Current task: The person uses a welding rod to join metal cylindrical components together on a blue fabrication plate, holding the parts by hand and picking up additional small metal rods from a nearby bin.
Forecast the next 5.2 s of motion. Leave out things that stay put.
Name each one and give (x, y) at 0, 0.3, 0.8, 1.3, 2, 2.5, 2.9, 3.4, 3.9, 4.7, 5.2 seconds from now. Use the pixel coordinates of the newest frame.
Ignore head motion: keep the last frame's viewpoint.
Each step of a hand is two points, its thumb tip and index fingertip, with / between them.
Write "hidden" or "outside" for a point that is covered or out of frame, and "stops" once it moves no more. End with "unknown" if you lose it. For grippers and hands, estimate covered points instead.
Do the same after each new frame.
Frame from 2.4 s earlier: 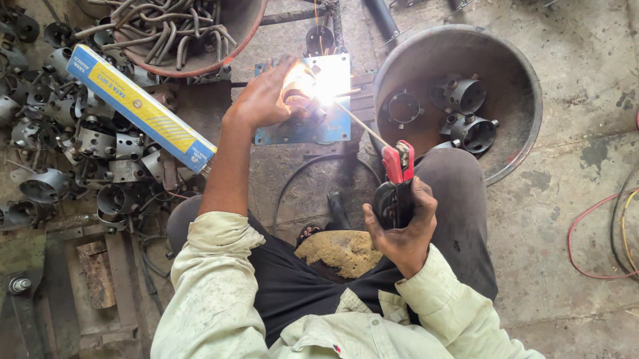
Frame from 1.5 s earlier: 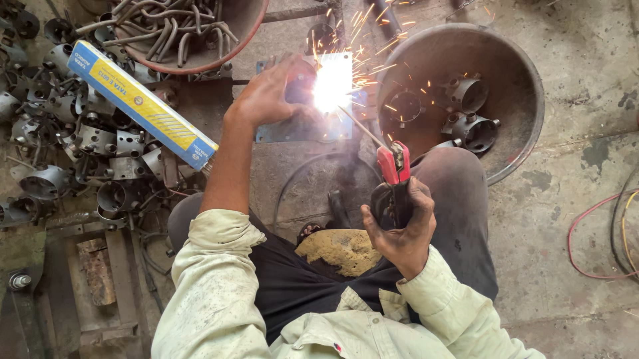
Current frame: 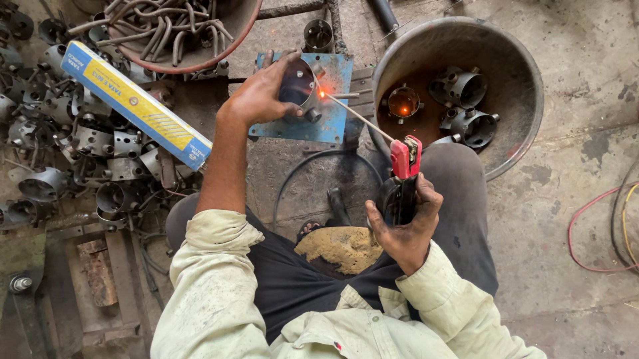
red and black electrode holder with welding rod: (404, 179) (403, 179) (398, 180) (411, 180) (403, 184) (400, 184) (399, 184) (398, 184) (399, 185) (407, 184) (418, 182)
left hand: (299, 120)/(296, 52) (296, 117)/(294, 52) (285, 109)/(295, 52) (296, 113)/(300, 50) (286, 118)/(301, 52) (289, 119)/(302, 52) (288, 120)/(303, 52) (284, 106)/(303, 52) (288, 118)/(297, 38) (281, 113)/(289, 37) (287, 118)/(294, 42)
right hand: (368, 203)/(414, 186) (368, 203)/(413, 183) (364, 204)/(409, 182) (375, 201)/(428, 182) (368, 207)/(416, 181) (367, 209)/(415, 181) (367, 208)/(413, 181) (367, 208)/(411, 180) (367, 210)/(411, 184) (373, 206)/(421, 181) (382, 202)/(433, 180)

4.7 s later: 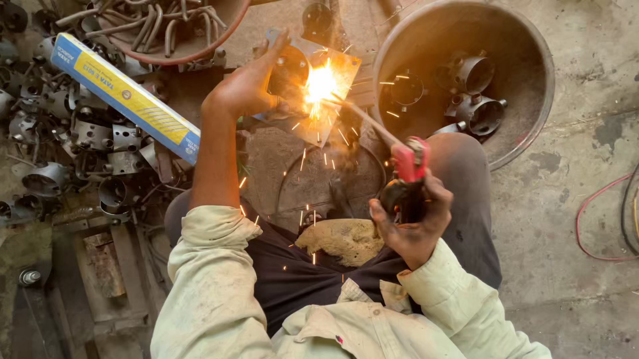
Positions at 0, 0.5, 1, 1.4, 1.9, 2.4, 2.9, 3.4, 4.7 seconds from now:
red and black electrode holder with welding rod: (409, 179) (420, 178) (428, 175) (419, 179) (390, 183) (381, 173) (382, 168) (383, 168) (375, 165)
blue square fabrication plate: (306, 88) (306, 88) (297, 85) (300, 87) (293, 86) (290, 91) (298, 91) stops
left hand: (277, 108)/(283, 27) (284, 112)/(288, 32) (302, 88)/(278, 18) (301, 97)/(274, 33) (288, 98)/(266, 30) (297, 95)/(247, 51) (302, 94)/(253, 50) (303, 96)/(254, 52) (299, 89)/(257, 55)
right hand: (374, 202)/(424, 177) (383, 199)/(436, 175) (389, 197)/(446, 173) (381, 202)/(433, 178) (360, 206)/(401, 181) (351, 196)/(390, 175) (353, 190)/(391, 169) (352, 189)/(392, 168) (349, 188)/(384, 163)

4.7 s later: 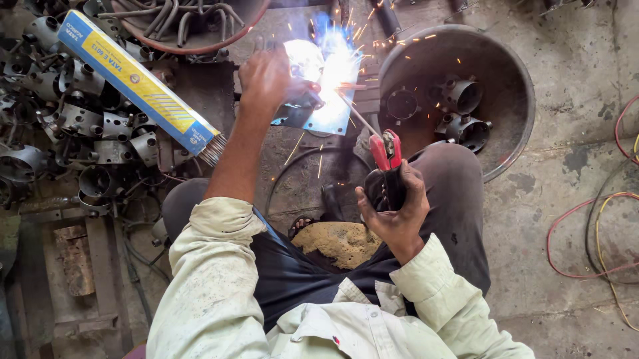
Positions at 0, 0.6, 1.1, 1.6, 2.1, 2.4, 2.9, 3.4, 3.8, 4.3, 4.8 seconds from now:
red and black electrode holder with welding rod: (389, 171) (388, 169) (392, 169) (397, 169) (393, 168) (394, 167) (424, 164) (474, 171) (473, 173) (529, 184) (506, 190)
perforated steel cylinder with cross rod: (304, 71) (304, 70) (304, 70) (305, 70) (306, 70) (306, 67) (304, 66) (241, 31) (41, 150) hidden hidden
left hand: (316, 90)/(277, 51) (311, 79)/(282, 67) (309, 88)/(287, 59) (313, 88)/(280, 63) (289, 69)/(282, 55) (308, 84)/(277, 54) (319, 96)/(281, 35) (259, 50)/(193, 23) (32, 158)/(69, 153) (227, 45)/(208, 14) (217, 28)/(218, 24)
right hand: (360, 190)/(399, 169) (358, 189)/(399, 170) (361, 190)/(404, 167) (362, 186)/(405, 171) (360, 185)/(403, 166) (361, 185)/(402, 165) (385, 176)/(436, 161) (432, 184)/(495, 185) (450, 176)/(486, 172) (518, 184)/(542, 185) (525, 182)/(516, 177)

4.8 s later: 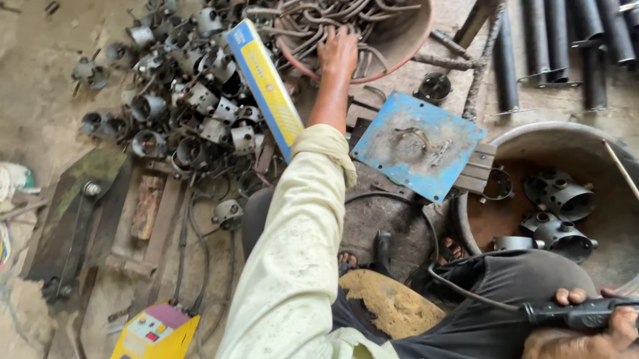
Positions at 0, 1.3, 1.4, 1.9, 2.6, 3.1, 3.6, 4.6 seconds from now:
red and black electrode holder with welding rod: (589, 313) (632, 331) outside outside outside outside (636, 341) outside
perforated steel cylinder with nuts: (565, 242) (565, 242) (565, 242) (565, 242) (557, 266) (585, 191) (431, 124) (431, 125)
bent steel rod: hidden (454, 144) (455, 146) (439, 130) stops
left hand: (351, 41)/(353, 38) (421, 126)/(444, 122) (422, 126)/(447, 122) (520, 254)/(559, 252) (549, 271)/(540, 238) (545, 204)/(566, 194) (402, 137)/(417, 133) (424, 147)/(413, 84)
right hand: (619, 316)/(606, 304) (628, 331)/outside outside outside outside outside outside (606, 323)/outside

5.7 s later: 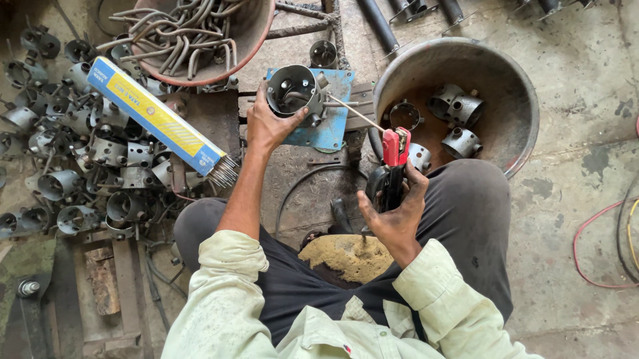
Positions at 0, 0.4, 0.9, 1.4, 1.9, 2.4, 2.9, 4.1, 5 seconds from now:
red and black electrode holder with welding rod: (393, 168) (389, 169) (385, 169) (383, 168) (384, 167) (381, 166) (378, 168) stops
right hand: (360, 192)/(406, 165) (356, 193)/(399, 163) (354, 192)/(394, 165) (353, 193)/(391, 165) (355, 191)/(393, 166) (351, 192)/(388, 164) (350, 193)/(386, 166) (349, 194)/(386, 172) (348, 194)/(383, 170)

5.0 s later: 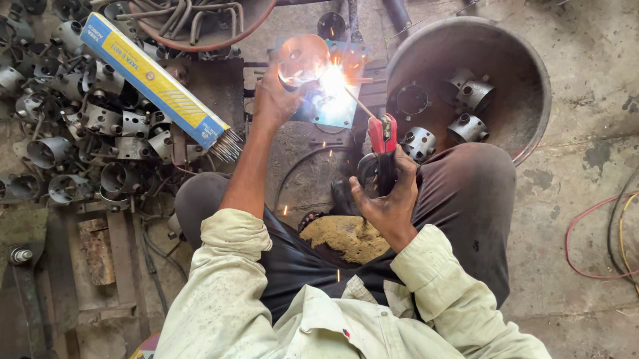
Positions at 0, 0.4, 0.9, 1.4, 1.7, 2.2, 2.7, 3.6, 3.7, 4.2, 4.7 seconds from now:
red and black electrode holder with welding rod: (384, 156) (385, 156) (389, 153) (388, 152) (386, 151) (382, 153) (415, 144) (423, 145) (421, 146) (393, 152) (386, 151)
left hand: (315, 88)/(284, 53) (318, 89)/(288, 58) (320, 86)/(273, 50) (319, 84)/(272, 51) (317, 81)/(289, 49) (318, 84)/(291, 52) (320, 85)/(271, 50) (307, 89)/(283, 41) (312, 97)/(280, 34) stops
right hand: (353, 179)/(392, 155) (355, 181)/(394, 153) (356, 174)/(397, 153) (355, 173)/(396, 151) (354, 174)/(394, 150) (352, 176)/(388, 150) (374, 167)/(425, 146) (380, 167)/(434, 146) (378, 168)/(431, 147) (359, 178)/(402, 151) (358, 177)/(389, 157)

